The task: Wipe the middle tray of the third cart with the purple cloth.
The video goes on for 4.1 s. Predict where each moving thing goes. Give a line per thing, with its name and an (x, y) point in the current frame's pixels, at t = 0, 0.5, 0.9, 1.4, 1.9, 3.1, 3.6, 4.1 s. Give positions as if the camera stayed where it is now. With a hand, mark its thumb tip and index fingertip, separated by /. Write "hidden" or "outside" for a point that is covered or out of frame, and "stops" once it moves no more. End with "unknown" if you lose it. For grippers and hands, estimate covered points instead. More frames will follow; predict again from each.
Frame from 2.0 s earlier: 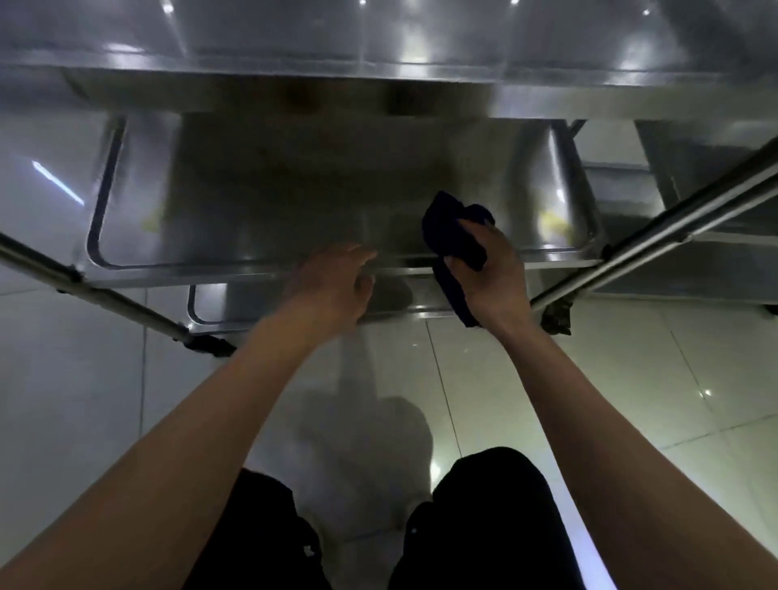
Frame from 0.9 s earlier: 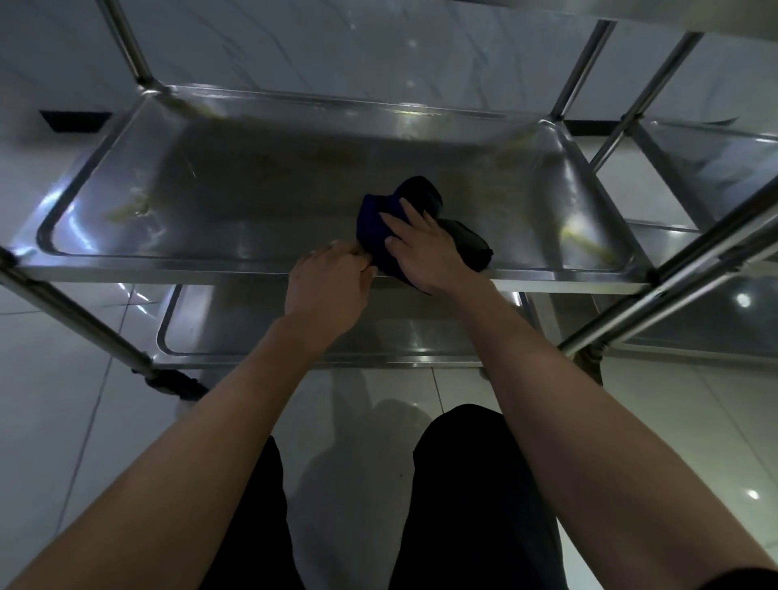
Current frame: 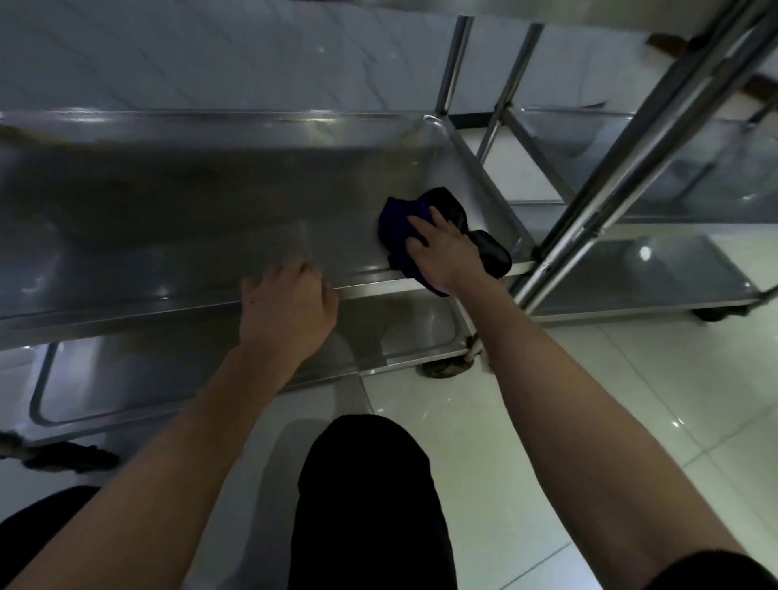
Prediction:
purple cloth: (433, 236) (485, 240) (488, 260) (343, 238) (258, 244) (477, 240) (364, 214) (226, 214)
left hand: (324, 285)/(313, 291) (319, 287)/(297, 303) (268, 289)/(259, 293) (225, 300)/(224, 293) (227, 316)/(229, 302) (325, 275)/(314, 266) (259, 275)/(249, 263) (234, 293)/(227, 277)
right hand: (409, 240)/(410, 216) (465, 245)/(469, 221) (461, 259)/(467, 231) (298, 241)/(299, 216) (224, 252)/(217, 226) (450, 226)/(449, 208) (337, 215)/(333, 190) (199, 230)/(181, 205)

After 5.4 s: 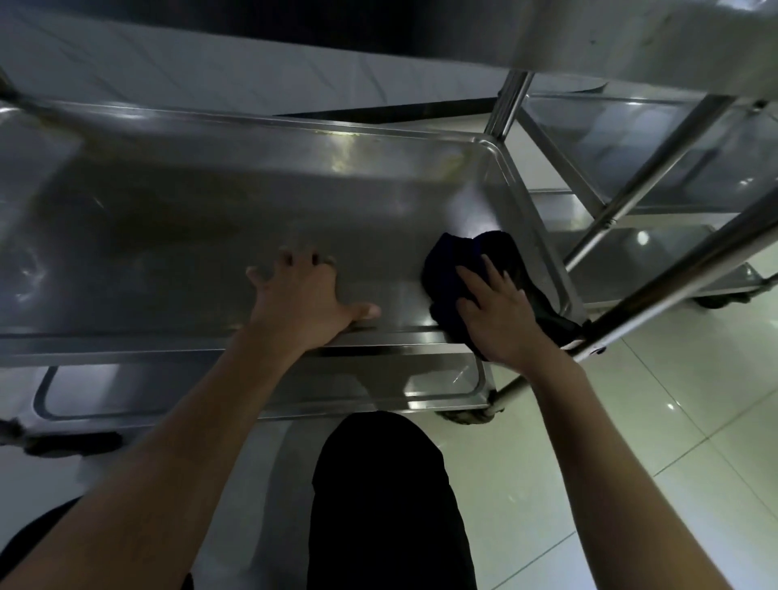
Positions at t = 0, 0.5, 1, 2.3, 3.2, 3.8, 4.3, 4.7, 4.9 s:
purple cloth: (484, 285) (444, 289) (439, 273) (340, 282) (126, 285) outside (103, 259) (302, 244) (308, 242)
left hand: (380, 305)/(330, 270) (358, 299)/(322, 270) (210, 332)/(204, 320) (83, 360)/(88, 332) outside outside outside (89, 287)/(76, 289) (88, 303)/(93, 311)
right hand: (461, 299)/(458, 268) (410, 298)/(415, 262) (412, 283)/(414, 253) (319, 303)/(298, 256) (82, 302)/(85, 261) outside (83, 282)/(80, 251) (293, 263)/(292, 234) (296, 264)/(294, 235)

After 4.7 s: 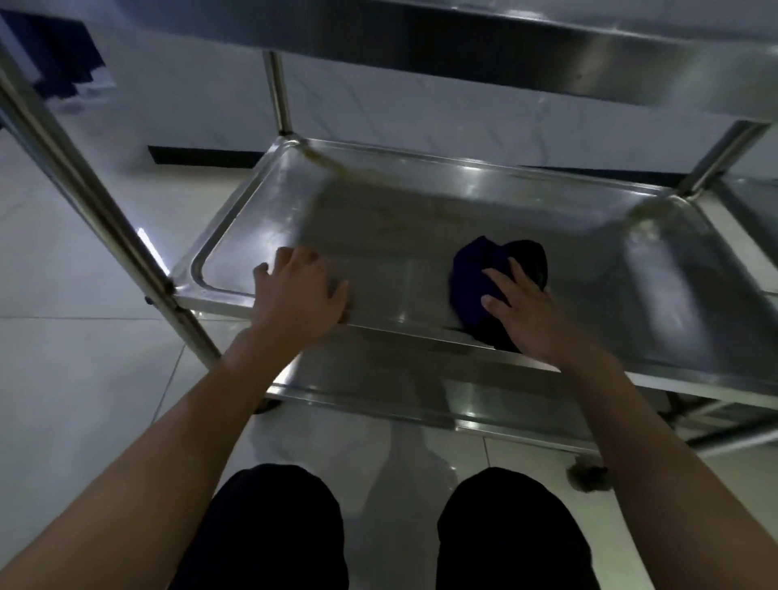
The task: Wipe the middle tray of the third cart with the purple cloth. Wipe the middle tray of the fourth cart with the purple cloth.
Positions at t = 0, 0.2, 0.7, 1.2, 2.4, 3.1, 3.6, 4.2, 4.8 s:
purple cloth: (495, 285) (500, 284) (505, 296) (420, 256) (409, 252) (471, 295) (412, 307) (373, 315) (255, 325)
left hand: (341, 280)/(325, 279) (335, 292)/(329, 298) (337, 304)/(322, 308) (319, 304)/(306, 282) (315, 320)/(305, 311) (357, 362)/(328, 288) (354, 350)/(326, 276) (305, 349)/(307, 300) (51, 382)/(90, 328)
right hand: (485, 299)/(484, 273) (487, 301)/(485, 275) (496, 311)/(486, 288) (391, 255)/(396, 229) (390, 256)/(390, 233) (450, 299)/(446, 271) (381, 316)/(384, 284) (341, 361)/(345, 310) (279, 417)/(244, 316)

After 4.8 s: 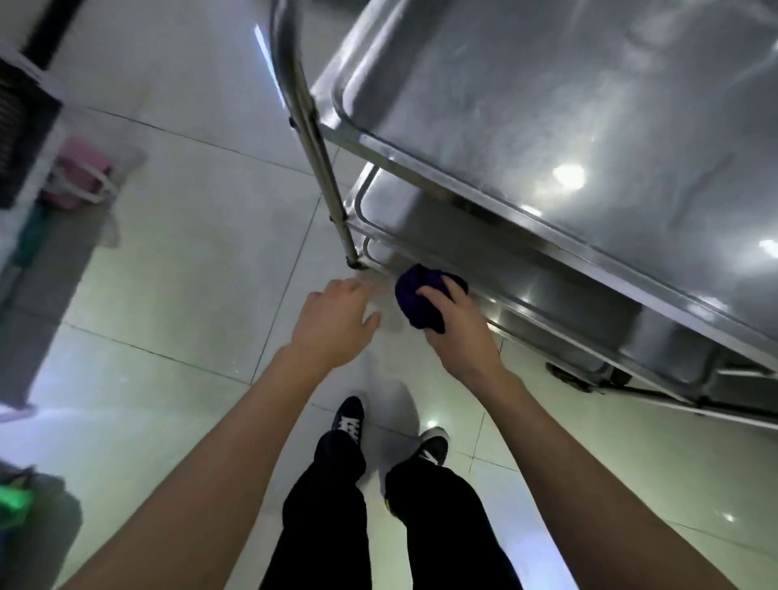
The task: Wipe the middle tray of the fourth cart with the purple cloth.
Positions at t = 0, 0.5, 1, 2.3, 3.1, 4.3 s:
purple cloth: (425, 297) (246, 264) outside outside outside outside
left hand: (377, 310)/(374, 284) (183, 292)/(184, 261) outside outside outside outside
right hand: (429, 332)/(422, 291) (259, 312)/(242, 249) outside outside outside outside

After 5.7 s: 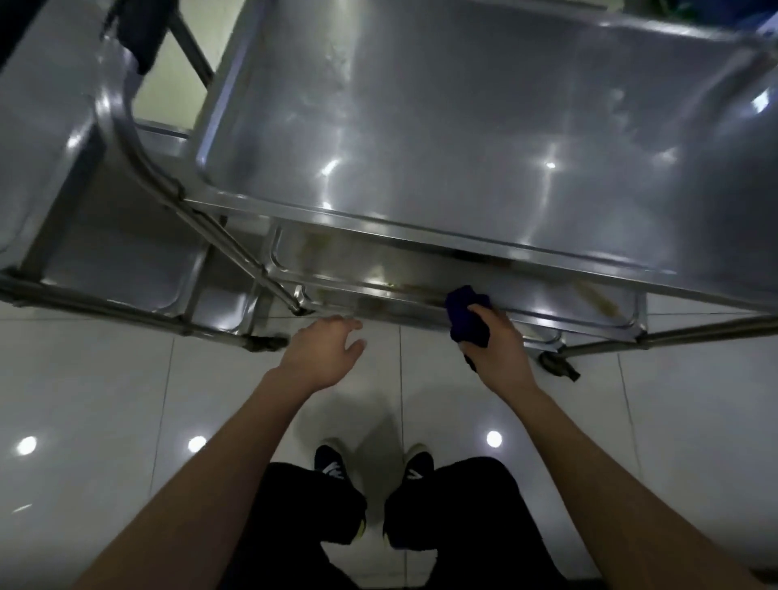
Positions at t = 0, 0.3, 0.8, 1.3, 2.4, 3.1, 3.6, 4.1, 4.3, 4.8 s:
purple cloth: (468, 316) (457, 278) (448, 294) (468, 272) (427, 276) (346, 254) (343, 255) (476, 282) (512, 286) (480, 270)
left hand: (364, 338)/(359, 322) (363, 304)/(365, 288) (357, 292)/(352, 284) (379, 286)/(372, 280) (324, 299)/(323, 284) (312, 304)/(310, 286) (313, 307)/(306, 293) (415, 288)/(410, 282) (419, 287)/(414, 281) (359, 271)/(351, 262)
right hand: (463, 346)/(470, 308) (444, 300)/(456, 269) (431, 289)/(439, 265) (449, 266)/(456, 243) (402, 270)/(408, 246) (320, 255)/(319, 231) (321, 262)/(314, 241) (455, 280)/(458, 257) (494, 280)/(501, 259) (461, 266)/(463, 240)

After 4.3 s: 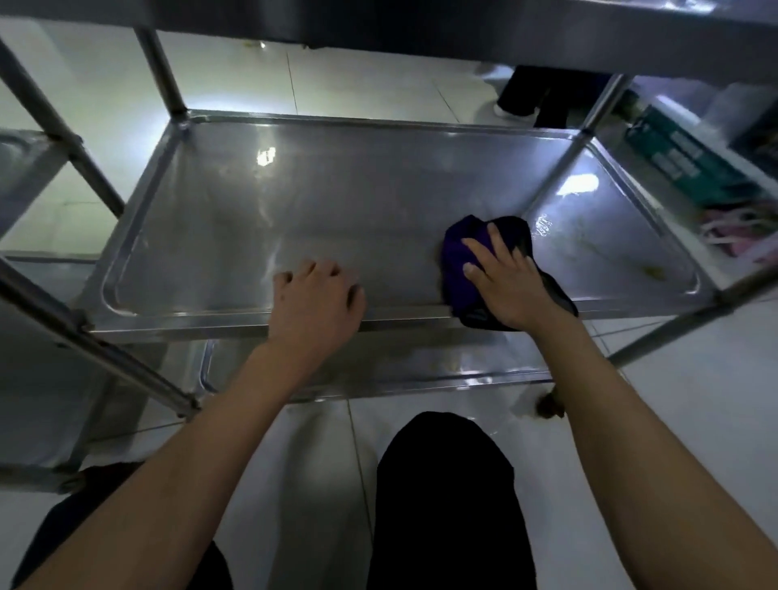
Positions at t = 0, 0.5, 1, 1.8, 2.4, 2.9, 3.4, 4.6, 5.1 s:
purple cloth: (496, 270) (444, 254) (269, 219) (266, 211) (469, 260) (430, 276) (441, 270) (624, 256) (526, 245)
left hand: (356, 287)/(347, 286) (244, 275)/(232, 269) (223, 296)/(212, 280) (209, 301)/(200, 279) (406, 330)/(384, 304) (379, 312)/(362, 286) (388, 294)/(368, 286) (507, 286)/(489, 290) (442, 277)/(428, 266)
right hand: (468, 265)/(468, 239) (415, 252)/(409, 219) (232, 224)/(223, 197) (227, 218)/(224, 191) (445, 255)/(443, 228) (400, 282)/(397, 246) (415, 269)/(409, 238) (601, 250)/(607, 225) (498, 242)/(501, 214)

